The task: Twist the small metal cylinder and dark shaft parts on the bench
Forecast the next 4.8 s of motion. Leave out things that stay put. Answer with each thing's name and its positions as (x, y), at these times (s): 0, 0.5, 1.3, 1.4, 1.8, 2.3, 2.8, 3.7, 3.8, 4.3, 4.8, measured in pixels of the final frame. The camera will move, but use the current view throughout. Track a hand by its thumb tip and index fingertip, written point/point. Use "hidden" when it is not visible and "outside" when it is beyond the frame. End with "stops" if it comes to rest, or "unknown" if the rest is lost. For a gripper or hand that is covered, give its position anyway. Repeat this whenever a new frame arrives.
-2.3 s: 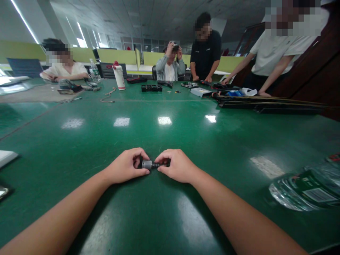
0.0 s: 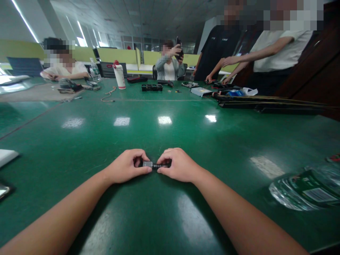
dark coil spring: (158, 166) (162, 165) (169, 161) (163, 162) (157, 165) (157, 164) (158, 164) (158, 165) (158, 165) (159, 165) (162, 164)
right hand: (159, 171)/(157, 167) (164, 168)/(162, 165) (167, 164)/(164, 161) (164, 164)/(160, 161) (161, 166)/(151, 161) (159, 167)/(154, 164) (157, 169)/(153, 165) (160, 168)/(156, 167) (161, 168)/(156, 167) (160, 169)/(157, 167) (163, 166)/(160, 165)

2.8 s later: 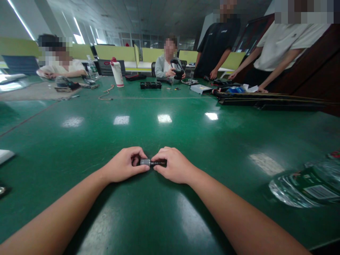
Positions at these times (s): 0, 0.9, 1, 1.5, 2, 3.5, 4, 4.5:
right hand: (155, 167)/(151, 164) (159, 167)/(154, 165) (159, 166)/(154, 165) (159, 168)/(156, 165) (162, 165)/(159, 164) (158, 165)/(151, 159) (158, 166)/(152, 163) (158, 167)/(153, 163)

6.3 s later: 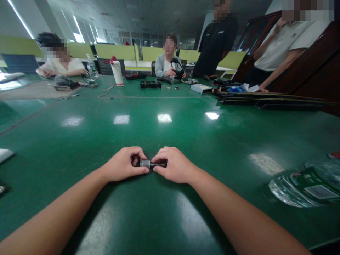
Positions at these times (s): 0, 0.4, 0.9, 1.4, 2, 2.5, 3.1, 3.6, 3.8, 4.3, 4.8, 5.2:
dark coil spring: (156, 164) (157, 163) (160, 162) (168, 159) (155, 162) (155, 163) (156, 163) (156, 163) (155, 163) (156, 164) (156, 164) (159, 162)
right hand: (155, 169)/(151, 165) (158, 166)/(154, 163) (161, 166)/(158, 162) (166, 163)/(163, 160) (157, 166)/(152, 162) (156, 166)/(152, 164) (155, 166)/(152, 164) (154, 167)/(151, 164) (154, 168)/(150, 164) (155, 168)/(152, 165) (158, 167)/(155, 165) (161, 166)/(157, 163)

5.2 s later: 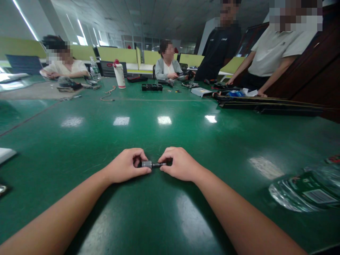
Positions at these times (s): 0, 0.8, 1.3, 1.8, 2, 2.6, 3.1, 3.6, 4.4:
dark coil spring: (160, 164) (169, 161) (156, 165) (156, 165) (157, 165) (157, 165) stops
right hand: (162, 168)/(158, 165) (169, 164)/(164, 162) (161, 166)/(154, 159) (160, 166)/(154, 162) (160, 166)/(154, 164) (156, 171)/(152, 166) (156, 169)/(152, 166) (156, 169)/(153, 166) (161, 167)/(158, 165)

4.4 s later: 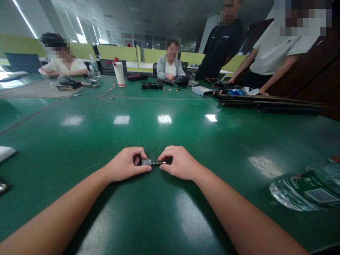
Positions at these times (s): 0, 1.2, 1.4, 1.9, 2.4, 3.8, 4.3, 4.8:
dark coil spring: (159, 163) (169, 159) (158, 163) (155, 164) (156, 163) stops
right hand: (161, 166)/(158, 164) (169, 161)/(165, 159) (163, 165)/(157, 159) (158, 166)/(152, 159) (157, 167)/(153, 163) (157, 168)/(154, 165) (159, 167)/(157, 165) (162, 166)/(160, 164)

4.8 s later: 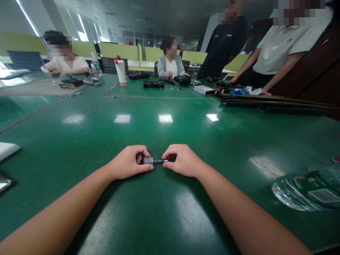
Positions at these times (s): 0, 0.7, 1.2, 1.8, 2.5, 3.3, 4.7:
dark coil spring: (161, 161) (172, 157) (170, 158) (158, 162) stops
right hand: (164, 164)/(162, 162) (172, 161)/(169, 158) (168, 162)/(165, 158) (160, 166)/(156, 160) (158, 167)/(155, 163) (159, 167)/(157, 163) (164, 164)/(160, 158)

